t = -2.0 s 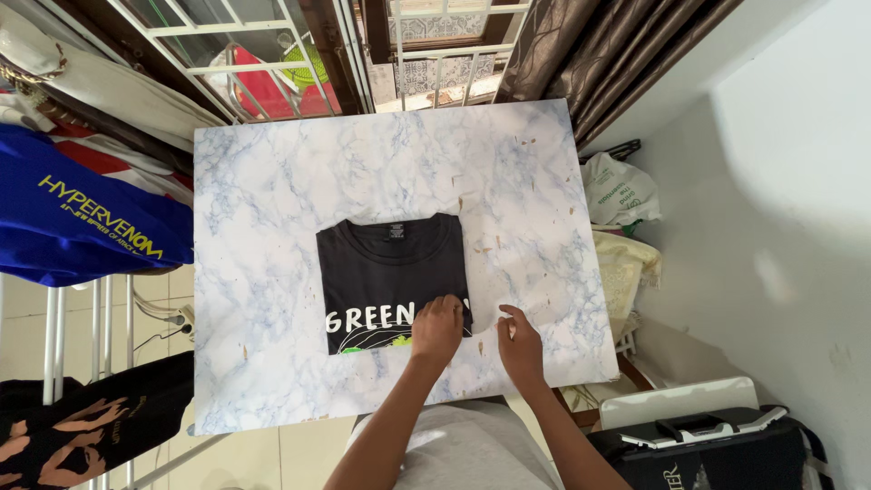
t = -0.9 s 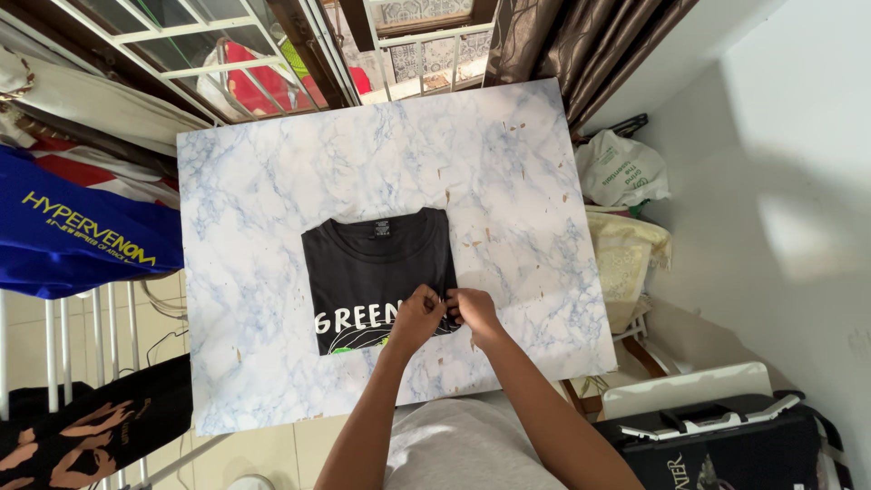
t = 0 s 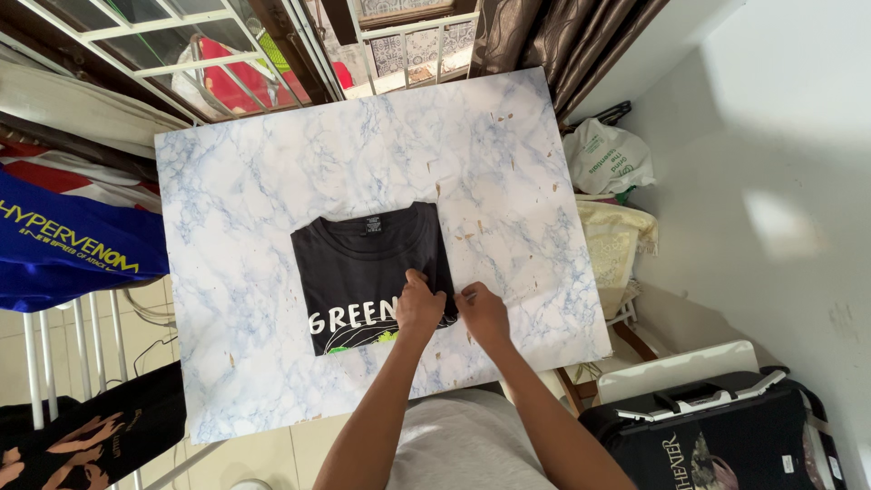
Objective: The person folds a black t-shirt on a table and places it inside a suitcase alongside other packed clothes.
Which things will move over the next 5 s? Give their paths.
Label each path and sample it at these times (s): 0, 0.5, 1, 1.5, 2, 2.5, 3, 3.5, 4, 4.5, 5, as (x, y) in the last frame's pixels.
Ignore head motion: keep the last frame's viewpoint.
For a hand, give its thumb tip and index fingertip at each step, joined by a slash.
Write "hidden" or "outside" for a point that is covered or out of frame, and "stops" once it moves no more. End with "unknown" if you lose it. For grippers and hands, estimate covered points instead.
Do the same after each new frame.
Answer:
left hand: (441, 295)/(419, 279) (439, 296)/(419, 282) (436, 296)/(418, 282) (433, 296)/(416, 281) (434, 296)/(417, 281) (438, 298)/(425, 282) (430, 287)/(431, 278) (433, 300)/(441, 265) (434, 300)/(426, 268) (389, 287)/(375, 259) (381, 287)/(365, 258)
right hand: (457, 297)/(464, 296) (445, 300)/(453, 291) (443, 300)/(442, 289) (438, 302)/(438, 281) (445, 295)/(436, 254) (441, 301)/(448, 245) (459, 314)/(460, 308) (455, 322)/(458, 324) (454, 325)/(463, 322) (403, 305)/(409, 273) (402, 293)/(418, 257)

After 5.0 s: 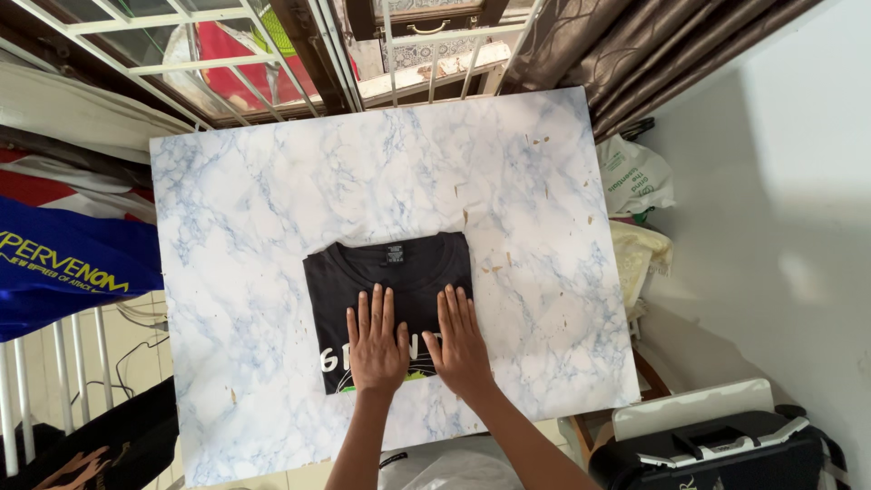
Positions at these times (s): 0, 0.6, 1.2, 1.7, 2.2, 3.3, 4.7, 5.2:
left hand: (402, 323)/(386, 291) (358, 276)/(337, 248) (370, 274)/(342, 245) (368, 272)/(349, 243) (354, 299)/(324, 274) (335, 370)/(305, 356) (330, 382)/(328, 376) (322, 379)/(325, 373)
right hand: (425, 331)/(444, 293) (414, 265)/(438, 228) (410, 266)/(434, 227) (412, 265)/(435, 227) (416, 284)/(439, 245) (471, 350)/(484, 328) (323, 365)/(341, 365) (336, 349)/(348, 357)

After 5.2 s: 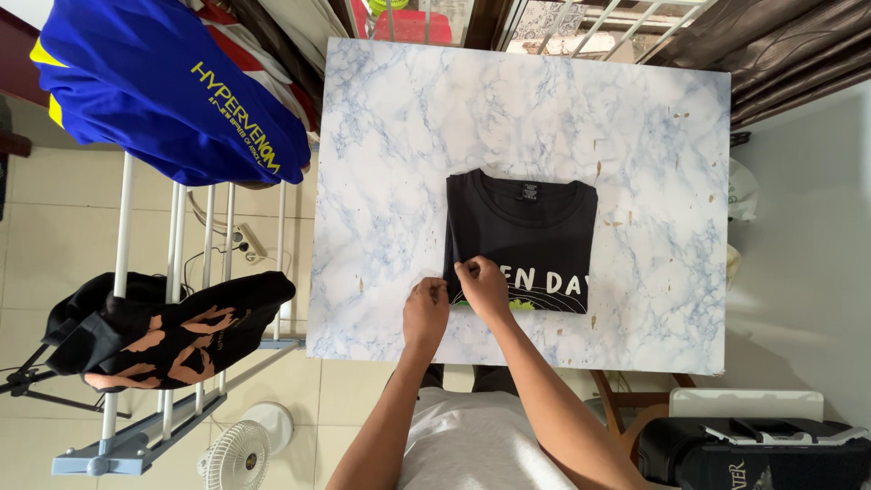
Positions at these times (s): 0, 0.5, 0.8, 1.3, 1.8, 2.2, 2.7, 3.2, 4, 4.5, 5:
left hand: (442, 287)/(442, 284) (448, 284)/(441, 286) (442, 281)/(436, 281) (451, 268)/(444, 274) (456, 251)/(448, 262) (455, 250)/(446, 263) (450, 255)/(436, 255) (486, 266)/(472, 234) (490, 267)/(474, 235) (488, 264)/(475, 233) (541, 277)/(533, 245)
right hand: (457, 263)/(463, 275) (450, 268)/(464, 277) (455, 267)/(464, 276) (489, 271)/(483, 272) (487, 277)/(484, 274) (488, 276)/(485, 274) (489, 276)/(486, 274) (495, 277)/(492, 275) (500, 277)/(509, 245) (539, 292)/(549, 256) (547, 277)/(563, 245)

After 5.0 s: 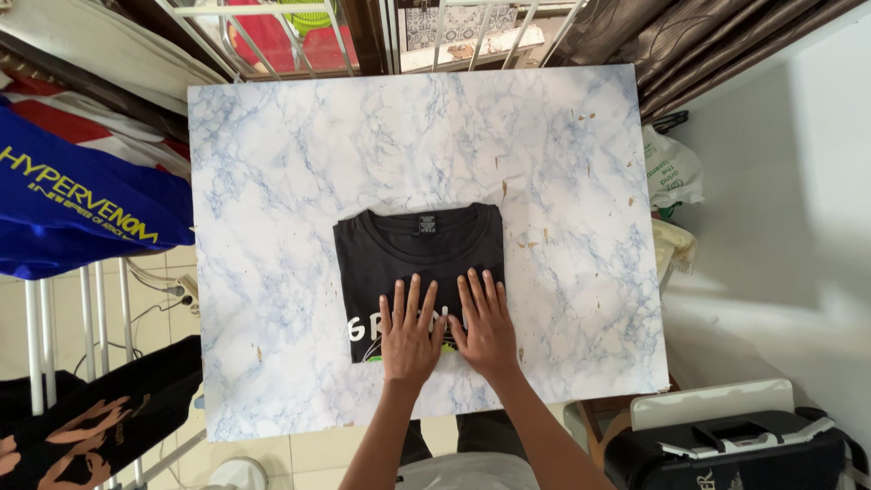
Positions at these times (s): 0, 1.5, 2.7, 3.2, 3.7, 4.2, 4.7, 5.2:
black Green Day t-shirt: (423, 283) (423, 283) (423, 283) (424, 276) (425, 288) (443, 299) (562, 338) (676, 402)
left hand: (444, 315)/(432, 281) (420, 250)/(376, 213) (381, 286)/(350, 260) (366, 301)/(333, 289) (373, 287)/(360, 291) (379, 298)/(387, 303) (498, 299)/(492, 302) (640, 341)/(634, 357)
right hand: (450, 314)/(462, 278) (444, 235)/(471, 196) (449, 253)/(471, 215) (501, 290)/(514, 277) (482, 285)/(493, 283) (509, 300)/(503, 296) (639, 361)/(617, 350) (753, 440)/(703, 418)

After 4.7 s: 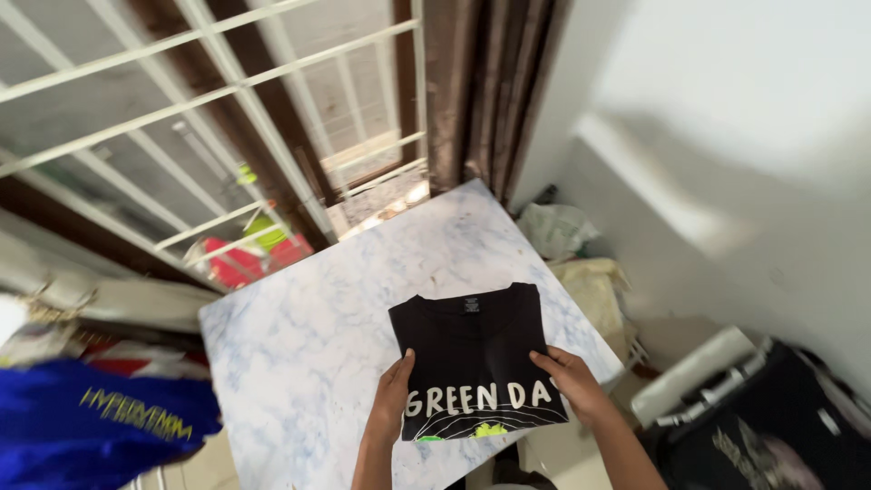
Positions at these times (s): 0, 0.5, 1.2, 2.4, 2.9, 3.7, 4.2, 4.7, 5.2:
black Green Day t-shirt: (476, 363) (601, 378) (794, 387) (828, 328) (784, 370) (775, 372) (786, 370) (783, 366) (818, 343)
left hand: (410, 351)/(420, 360) (499, 334)/(531, 354) (700, 318)/(694, 345) (746, 312)/(736, 312) (704, 354)/(697, 355) (686, 365)/(678, 358) (688, 373)/(679, 354) (683, 370)/(675, 352) (722, 390)/(721, 380)
right hand: (533, 355)/(525, 356) (656, 379)/(626, 383) (826, 418)/(777, 414) (838, 382)/(831, 373) (794, 426)/(788, 424) (786, 431)/(782, 428) (788, 441)/(793, 433) (780, 439)/(784, 429) (777, 416)/(774, 413)

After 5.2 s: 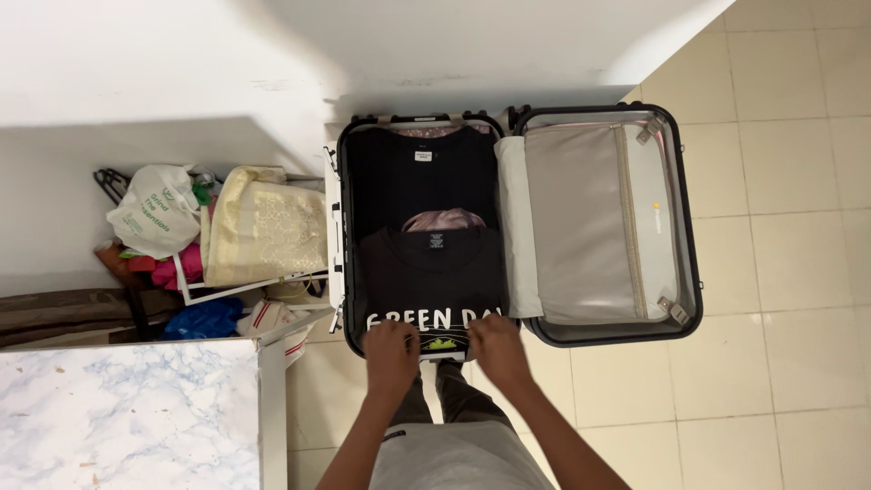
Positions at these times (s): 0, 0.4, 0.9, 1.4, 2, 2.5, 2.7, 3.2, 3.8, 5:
black Green Day t-shirt: (433, 290) (424, 281) (424, 276) (460, 293) (487, 301) stops
left hand: (415, 340)/(411, 328) (427, 362)/(430, 333) (427, 355)/(437, 328) (427, 366)/(423, 342) (471, 339)/(430, 309) (491, 347)/(441, 314) (489, 347)/(443, 318) (473, 300)/(453, 275) (468, 282)/(447, 253) (500, 335)/(453, 308)
right hand: (473, 333)/(473, 327) (447, 354)/(440, 327) (465, 349)/(451, 322) (506, 361)/(513, 331) (490, 336)/(521, 296) (487, 349)/(521, 301) (498, 348)/(527, 310) (487, 304)/(505, 269) (492, 290)/(518, 254) (502, 325)/(523, 293)

